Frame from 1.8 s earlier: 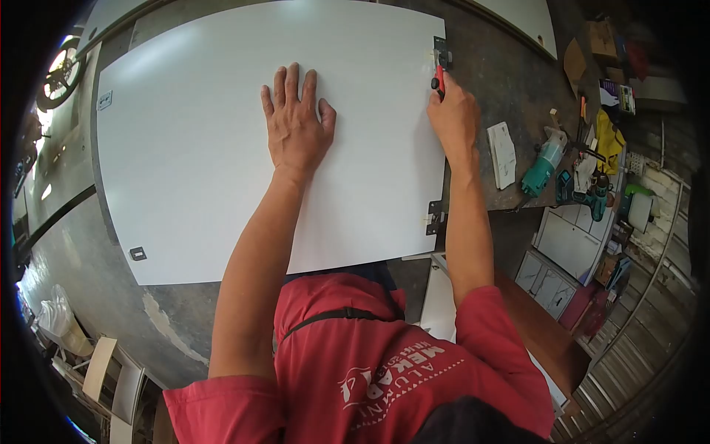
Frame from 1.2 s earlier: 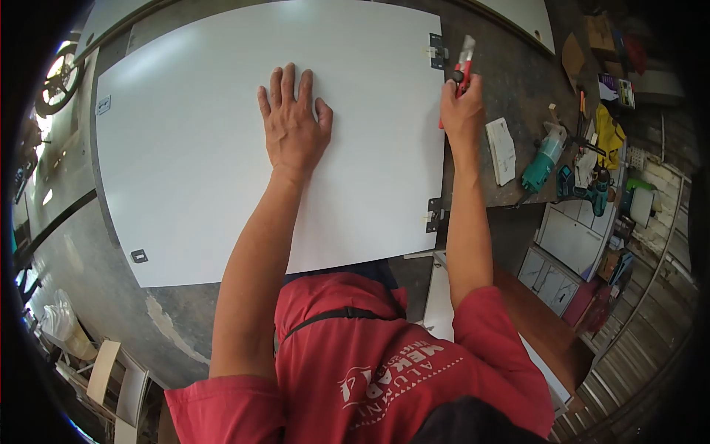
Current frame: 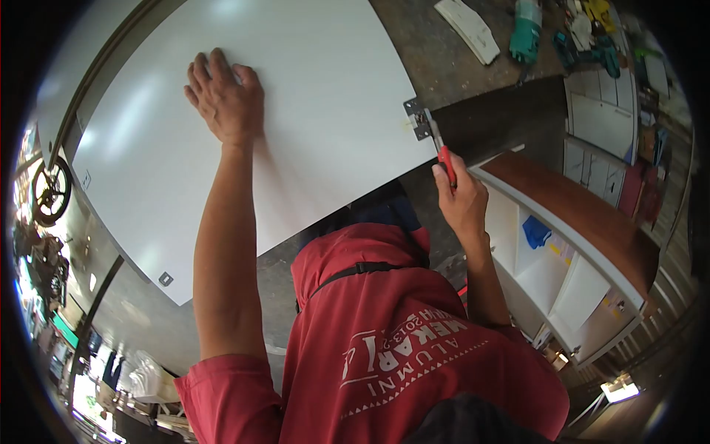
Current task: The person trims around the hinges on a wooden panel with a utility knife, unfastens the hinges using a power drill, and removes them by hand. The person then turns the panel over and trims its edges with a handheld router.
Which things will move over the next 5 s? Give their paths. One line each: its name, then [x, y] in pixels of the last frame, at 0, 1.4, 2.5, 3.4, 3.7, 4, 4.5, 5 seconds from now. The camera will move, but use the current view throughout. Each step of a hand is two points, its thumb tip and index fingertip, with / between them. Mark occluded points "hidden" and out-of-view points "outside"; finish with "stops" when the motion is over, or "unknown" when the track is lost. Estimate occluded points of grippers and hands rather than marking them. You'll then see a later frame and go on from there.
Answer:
red utility knife: [445, 159] [425, 156] [430, 162] [442, 165] [437, 107] [437, 106] [437, 115] [518, 105]
left hand: [238, 66]/[220, 49] [238, 66]/[221, 50] [238, 66]/[221, 49] [238, 66]/[220, 48] [239, 65]/[220, 49] [237, 66]/[220, 49] [239, 69]/[216, 51] [253, 130]/[230, 109]
right hand: [439, 166]/[446, 153] [419, 165]/[432, 162] [424, 170]/[434, 162] [426, 171]/[439, 169] [412, 118]/[436, 126] [411, 116]/[435, 121] [406, 129]/[439, 124] [509, 110]/[521, 110]

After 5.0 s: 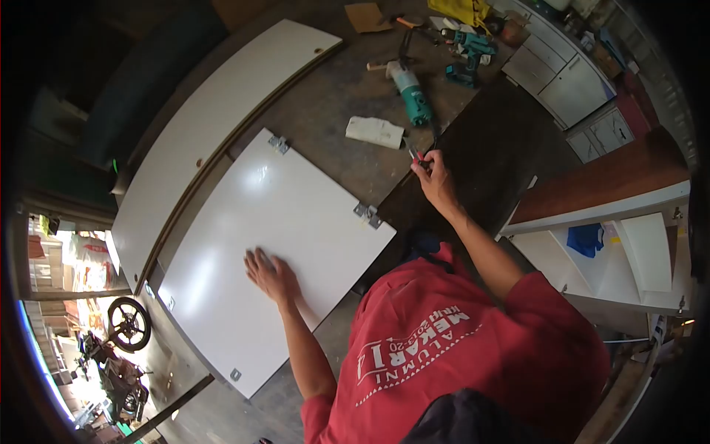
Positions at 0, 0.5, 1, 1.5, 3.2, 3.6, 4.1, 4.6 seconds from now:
red utility knife: [418, 159] [489, 100] [457, 47] hidden hidden hidden hidden hidden
teal cordless drill: [470, 55] [470, 55] [470, 55] [470, 55] [470, 55] [463, 49] [432, 34] [377, 156]
left hand: [272, 259]/[256, 250] [299, 277]/[284, 281] [346, 252]/[325, 258] [381, 161]/[370, 161] unknown
right hand: [413, 167]/[424, 160] [488, 109]/[491, 107] [458, 44]/[460, 44] outside unknown

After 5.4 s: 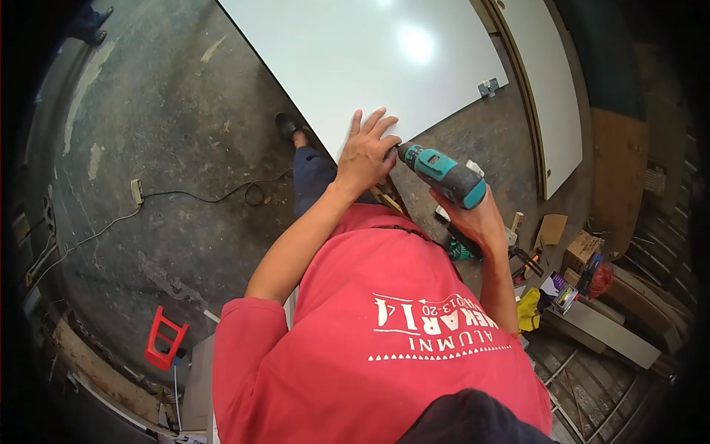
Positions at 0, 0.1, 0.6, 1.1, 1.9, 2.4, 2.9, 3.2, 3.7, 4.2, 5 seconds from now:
teal cordless drill: [448, 185] [453, 176] [452, 176] [453, 183] [425, 193] [419, 189] [414, 198] [434, 210] [507, 206] [523, 137] [525, 131]
left hand: [393, 152]/[399, 140] [393, 152]/[398, 142] [394, 150]/[396, 143] [391, 148]/[395, 142] [336, 159]/[334, 167] [361, 163]/[361, 153] [364, 163]/[368, 156] [365, 161]/[367, 157] [362, 147]/[371, 154] [424, 116]/[426, 121] [484, 90]/[484, 84]
right hand: [437, 191]/[443, 180] [438, 183]/[443, 172] [438, 184]/[444, 174] [441, 194]/[449, 182] [412, 204]/[416, 191] [406, 199]/[417, 194] [411, 213]/[422, 197] [425, 221]/[434, 209] [493, 201]/[498, 188] [512, 129]/[510, 133] [512, 127]/[513, 127]

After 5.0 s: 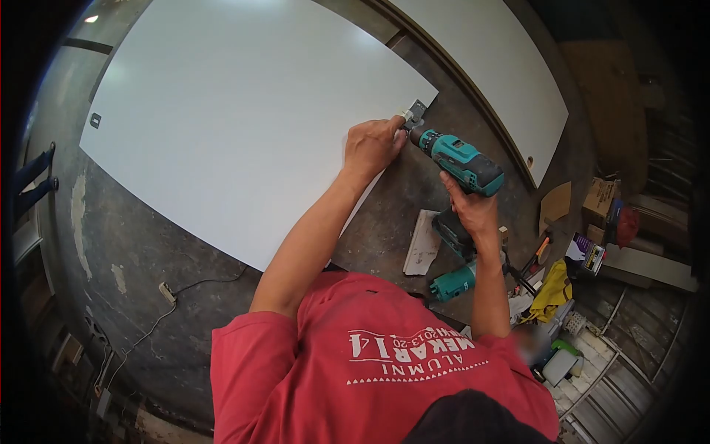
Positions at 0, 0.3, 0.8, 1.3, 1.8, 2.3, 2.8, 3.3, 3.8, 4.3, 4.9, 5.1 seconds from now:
teal cordless drill: [463, 174] [462, 149] [466, 154] [492, 145] [487, 140] [484, 124] [486, 129] [509, 170] [519, 179] stops
metal cabinet hinge: [415, 112] [415, 112] [415, 112] [415, 112] [415, 112] [415, 112] [415, 112] [415, 112] [415, 112] [409, 114] [356, 261] [348, 269]
left hand: [403, 133]/[400, 123] [403, 132]/[398, 127] [402, 134]/[401, 128] [383, 103]/[380, 108] [421, 117]/[417, 106] [425, 113]/[422, 106] [426, 117]/[426, 106] [429, 102]/[421, 102] [311, 146]/[317, 160] [250, 299]/[261, 308] [212, 305]/[221, 312] [190, 288]/[197, 296]
right hand: [444, 178]/[448, 170] [448, 160]/[454, 147] [451, 165]/[458, 154] [473, 147]/[477, 154] [469, 142]/[475, 151] [469, 129]/[480, 141] [472, 137]/[480, 144] [496, 178]/[500, 168] [501, 185]/[508, 183] [410, 106]/[411, 121] [365, 252]/[368, 242] [355, 266]/[355, 252]

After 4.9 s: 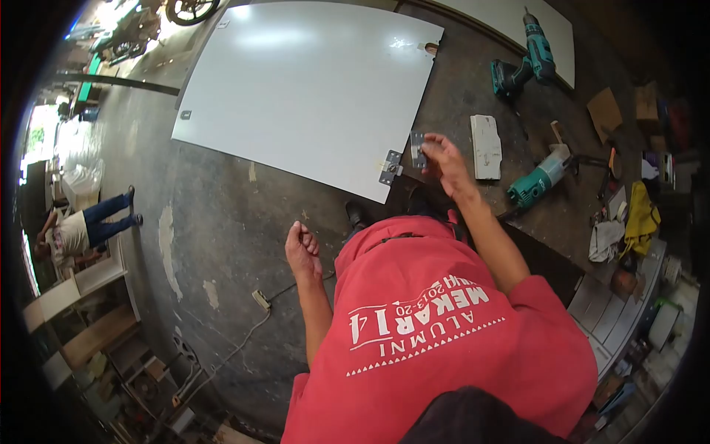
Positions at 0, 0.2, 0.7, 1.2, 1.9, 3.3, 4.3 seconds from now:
metal cabinet hinge: [418, 150] [415, 164] [404, 176] [438, 115] [432, 50] hidden [425, 53]
left hand: [293, 223]/[301, 230] [273, 207]/[279, 215] [273, 190]/[278, 200] [315, 190]/[319, 199] [321, 221]/[330, 228] unknown
right hand: [425, 142]/[427, 139] [422, 161]/[421, 154] [415, 174]/[415, 168] [444, 113]/[443, 110] [433, 46]/[437, 49] unknown

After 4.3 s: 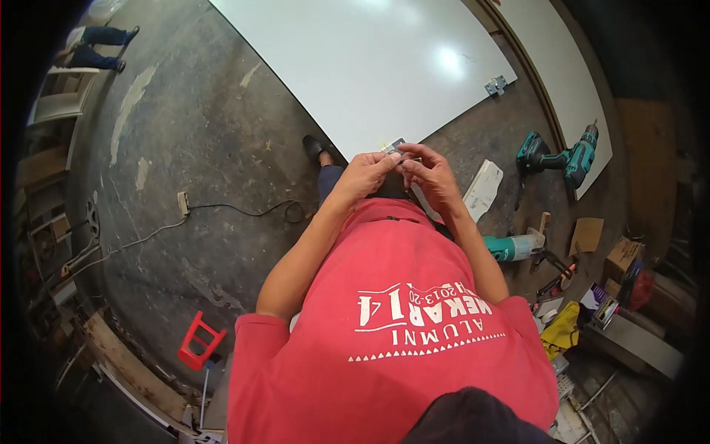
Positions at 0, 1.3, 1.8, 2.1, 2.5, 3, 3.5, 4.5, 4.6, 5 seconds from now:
black pen: [406, 157] [400, 142] [400, 144] [409, 141] [401, 146] [403, 146] [434, 131] [505, 80] stops
left hand: [396, 155]/[398, 172] [375, 152]/[368, 149] stops
right hand: [406, 156]/[400, 154] [392, 142]/[389, 140] [392, 141]/[390, 141] [400, 140]/[398, 140] [395, 144]/[394, 144] [396, 143]/[394, 144] [431, 128]/[427, 126] [498, 76]/[496, 76] stops

